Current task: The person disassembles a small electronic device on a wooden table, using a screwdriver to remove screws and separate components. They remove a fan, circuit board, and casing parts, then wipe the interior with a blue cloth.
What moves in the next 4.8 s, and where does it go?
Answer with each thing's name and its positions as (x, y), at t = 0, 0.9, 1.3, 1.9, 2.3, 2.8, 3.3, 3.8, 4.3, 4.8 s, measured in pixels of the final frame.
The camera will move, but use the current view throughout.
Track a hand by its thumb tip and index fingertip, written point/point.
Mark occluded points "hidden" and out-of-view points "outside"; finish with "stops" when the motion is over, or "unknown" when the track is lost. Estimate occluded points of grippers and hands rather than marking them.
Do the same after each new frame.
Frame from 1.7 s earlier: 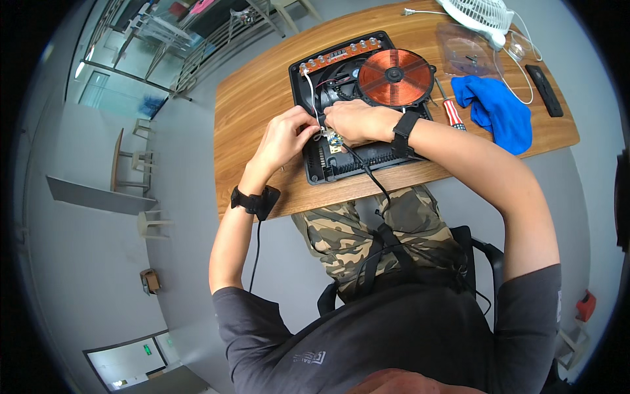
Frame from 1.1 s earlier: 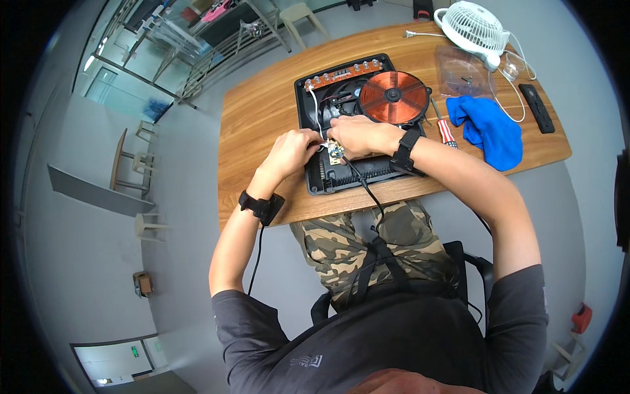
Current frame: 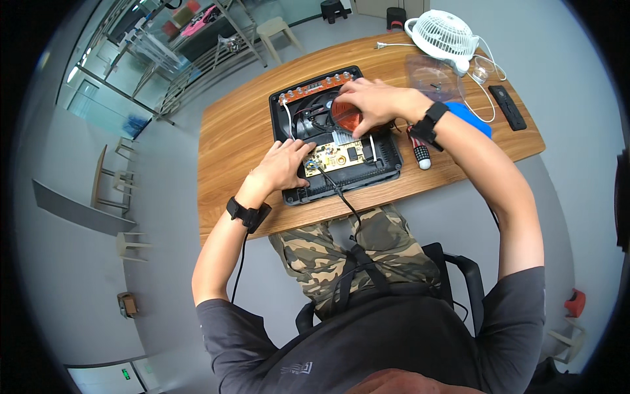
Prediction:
round copper induction coil: (360, 108) (362, 108) (359, 107) (355, 92) (363, 95) (368, 89) (350, 79) (292, 96) (218, 146) (226, 158)
yellow circuit board with power cord: (336, 157) (337, 157) (336, 156) (332, 148) (336, 149) (342, 148) (330, 138) (283, 154) (224, 190) (230, 197)
left hand: (304, 183)/(312, 145) (318, 180)/(316, 146) (316, 177)/(314, 146) (309, 172)/(307, 136) (315, 172)/(311, 138) (321, 171)/(318, 139) (309, 163)/(306, 129) (262, 184)/(255, 148) (215, 213)/(201, 189) (221, 216)/(211, 194)
right hand: (358, 137)/(339, 101) (381, 89)/(397, 99) (377, 82)/(381, 98) (378, 63)/(379, 80) (386, 69)/(386, 84) (398, 69)/(395, 82) (382, 56)/(378, 68) (326, 59)/(321, 75) (239, 106)/(242, 121) (242, 127)/(246, 140)

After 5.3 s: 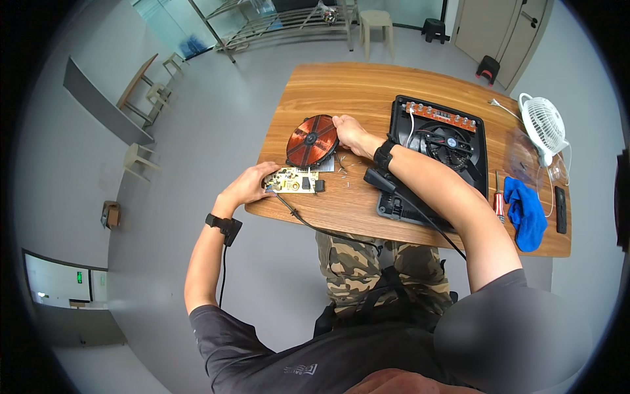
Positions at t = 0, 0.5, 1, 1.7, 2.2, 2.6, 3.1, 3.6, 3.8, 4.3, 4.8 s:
yellow circuit board with power cord: (292, 181) (295, 186) (296, 186) (307, 194) stops
stars-and-stripes screwdriver: (499, 205) (499, 205) (499, 205) (499, 205) (499, 205) (499, 205) (498, 206) (517, 170) (522, 149) (507, 129) (499, 127)
left hand: (274, 195)/(281, 166) (273, 204)/(285, 174) (272, 205)/(283, 174) (263, 186)/(273, 169) (352, 165)/(356, 156) (399, 148)/(398, 142) (400, 141)/(398, 136) (432, 138)/(432, 128) (468, 138)/(471, 124) (472, 136)/(467, 135) (471, 137)/(467, 133)
right hand: (334, 116)/(333, 129) (325, 124)/(328, 140) (325, 131)/(333, 144) (394, 133)/(396, 136) (442, 152)/(445, 152) (492, 172)/(497, 173) (479, 205)/(493, 202) (505, 170)/(510, 169) (509, 148)/(513, 139) (488, 111)/(498, 107) (485, 111)/(494, 104)

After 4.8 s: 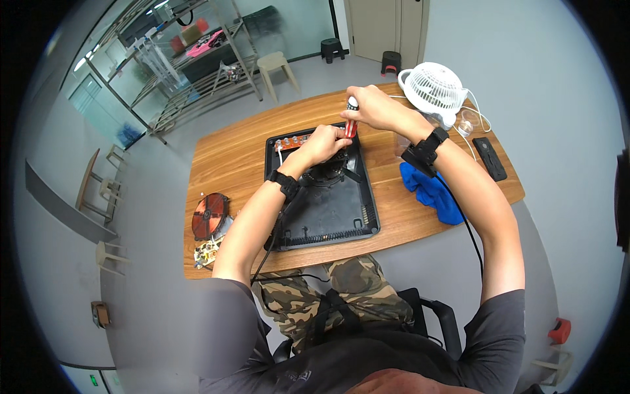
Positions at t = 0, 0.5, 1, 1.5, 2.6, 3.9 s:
stars-and-stripes screwdriver: (351, 123) (350, 123) (347, 122) (340, 121) (342, 123) (344, 138)
left hand: (350, 143)/(347, 141) (350, 143)/(348, 140) (351, 136)/(346, 132) (347, 129)/(341, 127) (350, 135)/(343, 124) (346, 131)/(344, 123)
right hand: (342, 114)/(353, 102) (341, 116)/(351, 103) (342, 115)/(345, 103) (331, 109)/(337, 109) (327, 112)/(339, 102) (330, 110)/(338, 100)

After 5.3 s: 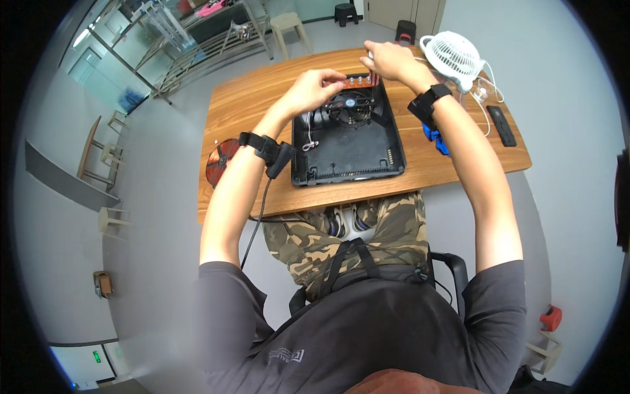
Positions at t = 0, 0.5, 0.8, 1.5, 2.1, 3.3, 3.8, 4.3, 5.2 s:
stars-and-stripes screwdriver: (373, 73) (363, 74) (372, 70) (372, 72) (373, 68) (372, 68) (378, 63) (388, 67) (321, 71)
left hand: (342, 87)/(343, 79) (367, 83)/(367, 81) (376, 83)/(373, 80) (381, 84)/(371, 75) (377, 85)/(372, 79) (379, 87)/(371, 78) (365, 107)/(366, 98) (371, 104)/(369, 101) (268, 141)/(266, 139)
right hand: (363, 59)/(368, 49) (356, 66)/(361, 60) (363, 63)/(377, 57) (366, 64)/(370, 60) (367, 68)/(378, 60) (364, 72)/(378, 63) (368, 67)/(381, 61) (377, 70)/(390, 67) (309, 79)/(325, 71)

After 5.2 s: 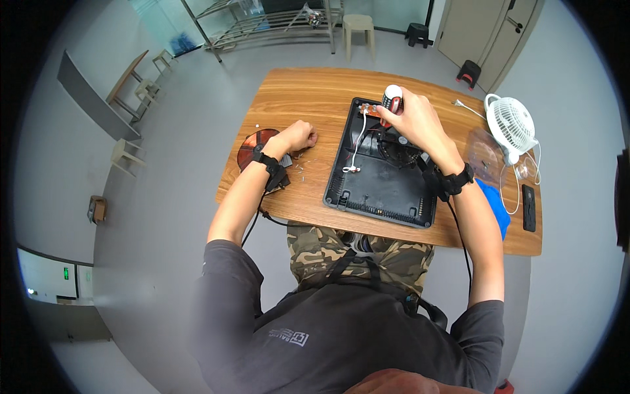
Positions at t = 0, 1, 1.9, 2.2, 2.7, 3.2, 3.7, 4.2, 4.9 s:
stars-and-stripes screwdriver: (392, 104) (385, 98) (379, 102) (378, 103) (381, 105) (376, 105) (376, 99) stops
left hand: (312, 143)/(311, 141) (375, 115)/(375, 108) (382, 120)/(376, 113) (385, 112)/(380, 110) (389, 115)/(376, 109) (386, 116)/(379, 109) (385, 116)/(378, 109) (382, 120)/(376, 113) (379, 120)/(374, 114)
right hand: (378, 109)/(394, 104) (374, 102)/(387, 97) (373, 93)/(388, 91) (376, 90)/(384, 87) (370, 88)/(384, 92) (374, 93)/(382, 83) (375, 96)/(381, 76) (375, 96)/(382, 82) (372, 97)/(383, 87)

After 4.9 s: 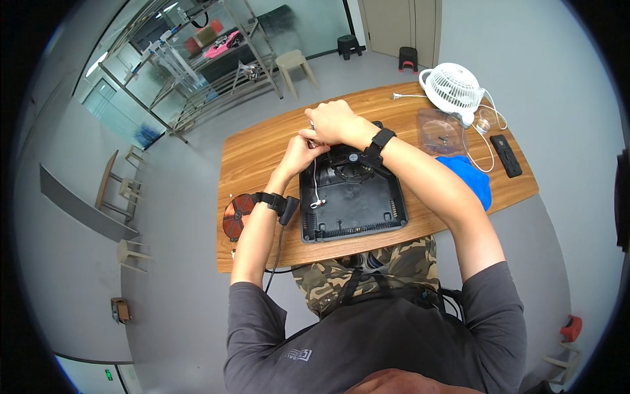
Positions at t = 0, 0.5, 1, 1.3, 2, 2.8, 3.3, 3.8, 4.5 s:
stars-and-stripes screwdriver: (314, 134) (315, 133) (316, 133) (317, 134) (315, 132) (329, 127) (329, 127) (330, 127) (317, 138)
left hand: (327, 149)/(320, 145) (327, 148)/(320, 144) (329, 148)/(321, 142) (332, 145)/(321, 141) (331, 143)/(318, 140) (326, 164)/(324, 160) (328, 162)/(326, 158) (312, 158)/(308, 155) (277, 191)/(276, 190)
right hand: (308, 133)/(315, 120) (308, 136)/(313, 119) (311, 131)/(318, 118) (314, 132)/(319, 115) (312, 130)/(321, 116) (322, 123)/(333, 112) (323, 123)/(333, 113) (323, 123)/(334, 113) (308, 132)/(321, 121)

